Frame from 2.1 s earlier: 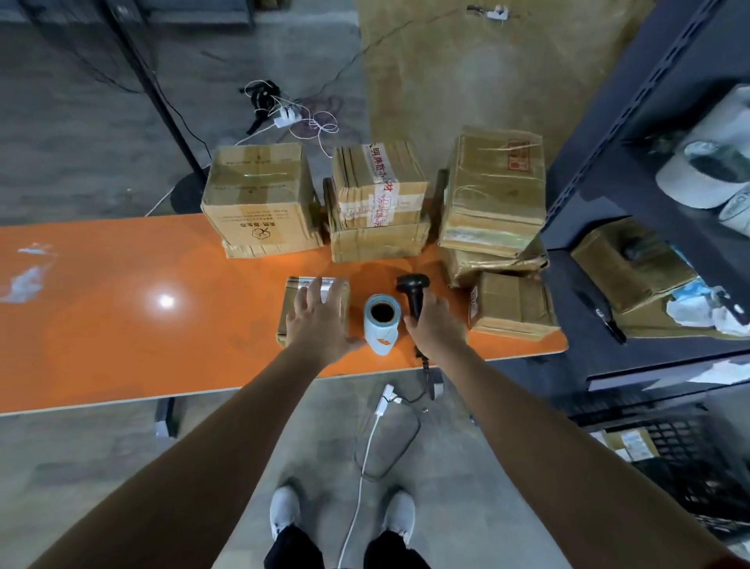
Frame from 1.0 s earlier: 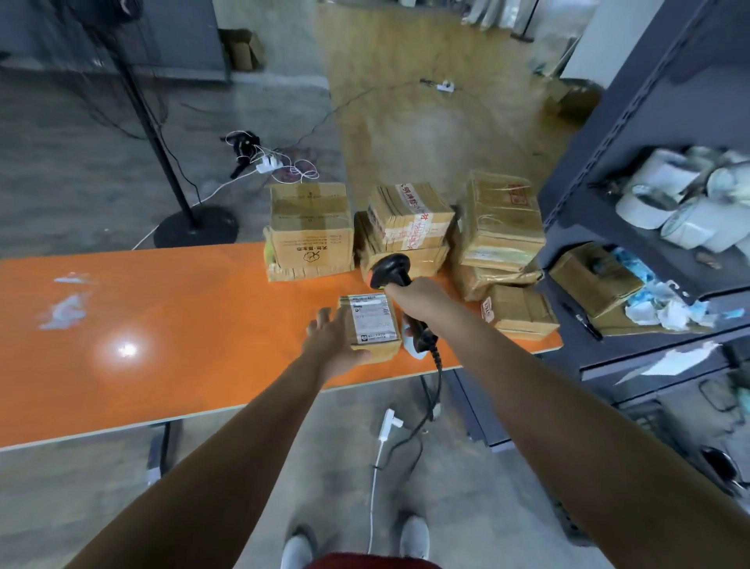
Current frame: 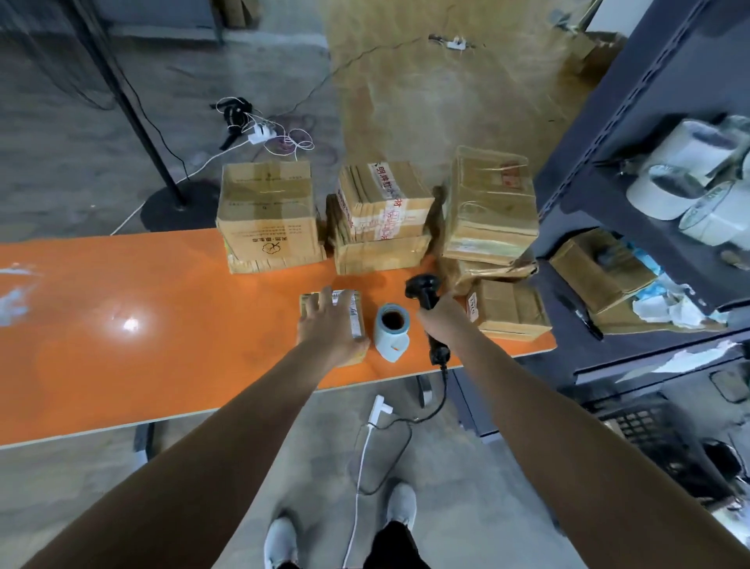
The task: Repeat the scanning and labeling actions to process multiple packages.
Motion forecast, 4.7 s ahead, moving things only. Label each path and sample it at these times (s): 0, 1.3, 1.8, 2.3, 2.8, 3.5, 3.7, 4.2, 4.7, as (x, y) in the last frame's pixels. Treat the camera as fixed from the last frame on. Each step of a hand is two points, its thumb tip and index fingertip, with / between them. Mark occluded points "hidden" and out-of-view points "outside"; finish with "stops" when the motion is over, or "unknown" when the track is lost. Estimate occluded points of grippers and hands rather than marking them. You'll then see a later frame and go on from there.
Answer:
blue roll of labels: (393, 327) (383, 330) (380, 289) (377, 286) (370, 290) (375, 292) (371, 295) (398, 306) (399, 323)
small white sticker label: hidden hidden hidden (372, 273) (371, 284) (376, 285) (374, 283) (397, 277) (381, 285)
left hand: (370, 339)/(349, 286) (360, 341)/(336, 296) (371, 284)/(365, 292) (370, 297)/(363, 286) (359, 308)/(352, 296) (362, 302)/(352, 271) (362, 297)/(351, 267) (370, 277)/(376, 282) (354, 294)/(366, 299)
right hand: (422, 314)/(428, 319) (385, 320)/(389, 314) (396, 297)/(407, 280) (390, 288)/(399, 263) (394, 278)/(387, 262) (401, 274)/(399, 276) (395, 278)/(397, 275) (408, 300)/(416, 267) (405, 313)/(404, 277)

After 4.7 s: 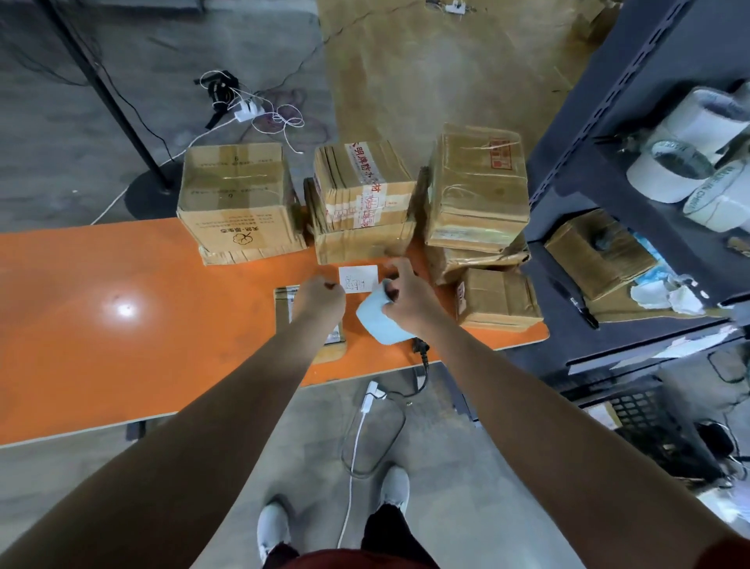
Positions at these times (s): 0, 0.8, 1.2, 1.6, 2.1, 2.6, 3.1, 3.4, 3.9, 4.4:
small cardboard box with white shipping label: (309, 323) (309, 323) (309, 323) (309, 323) (309, 323) (304, 318) (343, 281) (471, 360) outside outside
small white sticker label: (359, 278) (316, 312) (299, 325) (294, 335) (293, 335) (292, 335) (322, 295) (442, 357) outside outside
left hand: (330, 289)/(343, 293) (289, 325)/(297, 324) (275, 330)/(275, 338) (269, 344)/(264, 353) (271, 338)/(267, 354) (280, 346)/(291, 321) (333, 323)/(317, 276) (433, 416)/(426, 322) outside outside
right hand: (386, 306)/(385, 268) (358, 297)/(361, 301) (311, 314)/(316, 317) (311, 321)/(315, 326) (308, 322)/(315, 324) (306, 326)/(325, 313) (344, 309)/(390, 252) (457, 384)/(535, 340) outside outside

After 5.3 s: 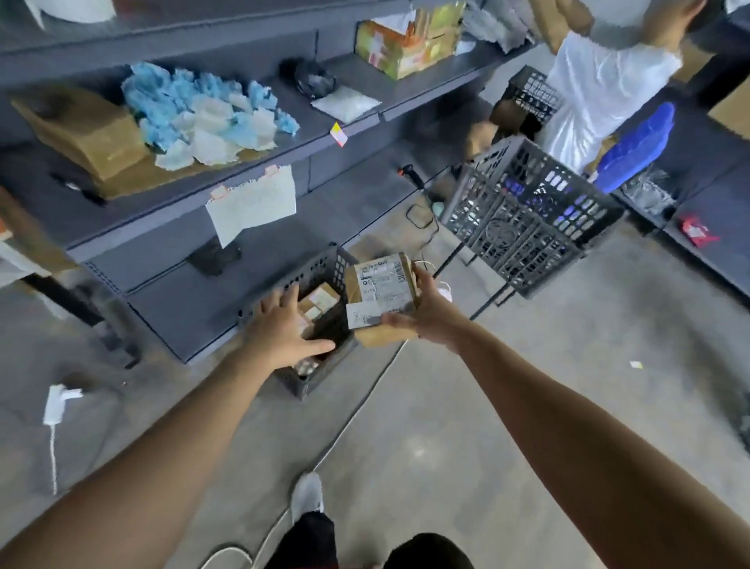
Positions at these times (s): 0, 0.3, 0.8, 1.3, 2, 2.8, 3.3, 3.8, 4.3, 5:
small cardboard box with white shipping label: (383, 298) (355, 269) (347, 296) (322, 331) (324, 336) (320, 341) (320, 341) hidden hidden hidden
small white sticker label: (364, 313) (347, 289) (341, 307) (318, 342) hidden hidden hidden hidden hidden hidden
left hand: (334, 342)/(292, 279) (333, 316)/(289, 274) (341, 317)/(301, 303) (329, 343)/(294, 329) (330, 345)/(292, 329) (291, 347)/(169, 352) outside outside outside outside
right hand: (379, 321)/(410, 267) (357, 291)/(368, 248) (349, 305)/(349, 283) (325, 338)/(321, 323) (323, 330)/(325, 317) (266, 308)/(246, 259) outside outside outside outside

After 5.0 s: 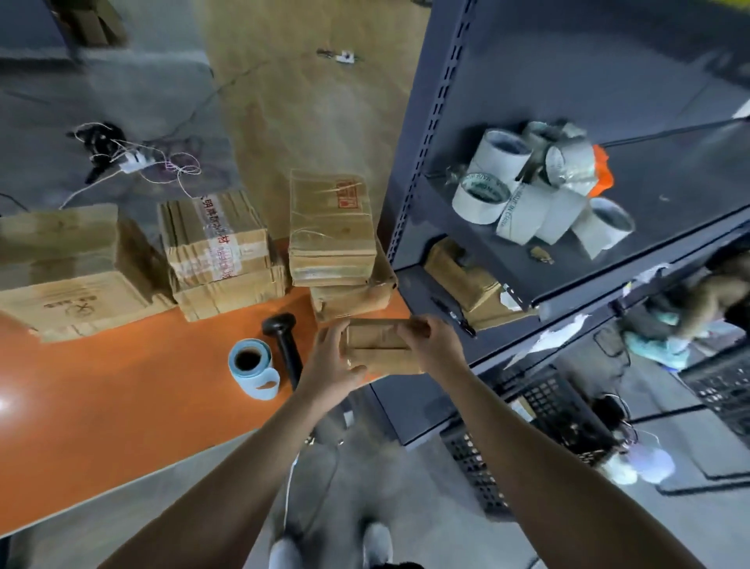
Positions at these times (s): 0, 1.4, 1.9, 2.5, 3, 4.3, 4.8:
black handheld barcode scanner: (286, 345) (286, 345) (286, 345) (281, 344) (288, 342) (174, 367) (288, 348)
small cardboard box with 247 shipping label: (384, 347) (167, 380) (157, 397) (155, 389) (155, 390) (120, 409) (150, 386)
left hand: (367, 368)/(348, 320) (141, 403)/(129, 381) (130, 447)/(127, 388) (200, 395)/(159, 338) (206, 410)/(149, 358) (134, 443)/(84, 379) (223, 395)/(175, 345)
right hand: (397, 327)/(407, 325) (195, 371)/(214, 373) (145, 407)/(184, 369) (276, 338)/(287, 325) (278, 360)/(288, 348) (162, 373)/(168, 389) (279, 356)/(289, 364)

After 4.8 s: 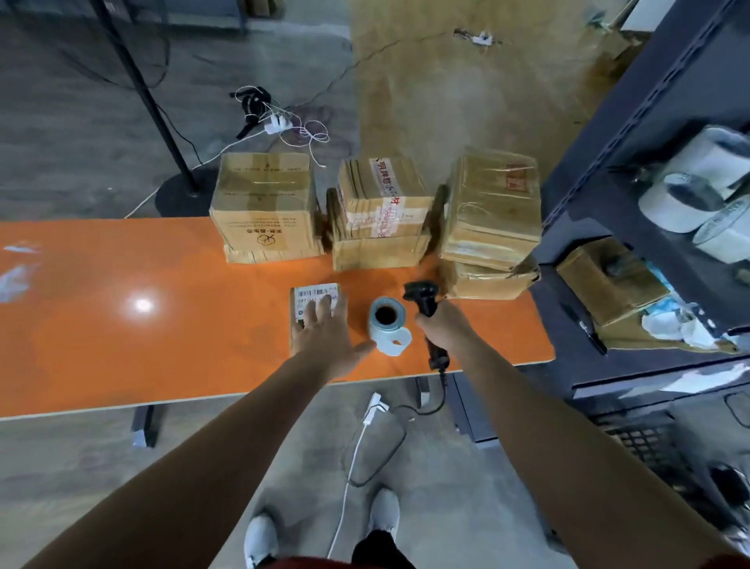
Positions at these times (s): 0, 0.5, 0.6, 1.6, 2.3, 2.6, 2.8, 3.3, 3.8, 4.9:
blue roll of labels: (387, 321) (387, 321) (387, 321) (346, 289) (322, 289) (321, 292) (321, 291) (329, 294) (333, 296) (385, 321)
small cardboard box with 247 shipping label: (316, 314) (316, 335) stops
small white sticker label: hidden hidden hidden hidden (319, 271) (316, 281) (316, 281) (329, 285) (332, 283) (354, 305)
left hand: (375, 339)/(341, 285) (384, 338)/(352, 289) (384, 337)/(352, 288) (334, 282)/(326, 296) (314, 297)/(309, 292) (309, 305)/(307, 293) (307, 300)/(309, 285) (312, 302)/(307, 302) (318, 295)/(303, 270) (330, 317)/(340, 315)
right hand: (416, 319)/(424, 329) (421, 316)/(426, 314) (426, 310)/(429, 305) (361, 300)/(357, 288) (339, 280)/(343, 265) (340, 278)/(337, 259) (339, 280)/(342, 263) (345, 279)/(350, 265) (354, 276)/(353, 276) (383, 327)/(383, 300)

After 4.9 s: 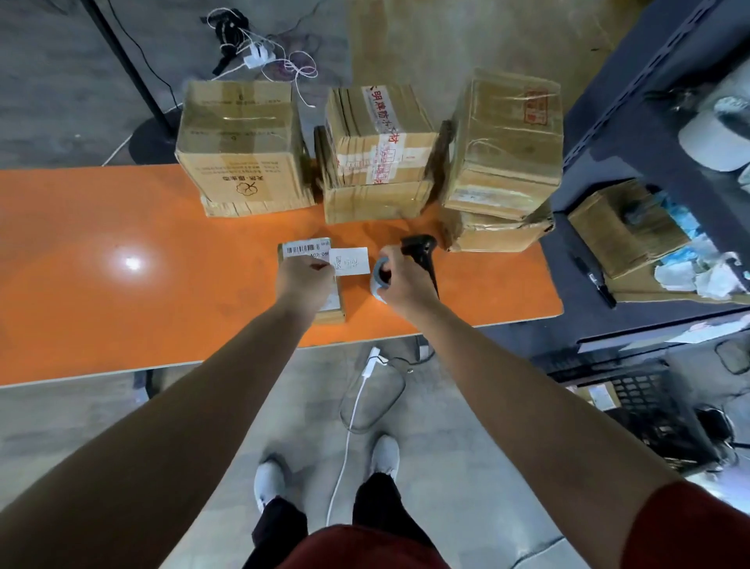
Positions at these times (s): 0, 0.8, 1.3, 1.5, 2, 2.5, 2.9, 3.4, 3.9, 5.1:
small cardboard box with 247 shipping label: (311, 276) (311, 276) (311, 276) (300, 279) (306, 264) (451, 296) outside outside hidden outside
small white sticker label: (349, 262) (298, 290) (296, 300) (296, 301) (298, 287) (428, 305) outside outside outside outside
left hand: (323, 275)/(333, 273) (272, 297)/(273, 309) (269, 306)/(271, 317) (273, 305)/(267, 317) (305, 319)/(282, 272) (419, 360)/(418, 287) outside outside outside outside
right hand: (381, 285)/(381, 255) (317, 277)/(319, 284) (314, 287)/(318, 288) (312, 289)/(325, 276) (308, 303)/(335, 260) (465, 309)/(494, 289) outside outside unknown

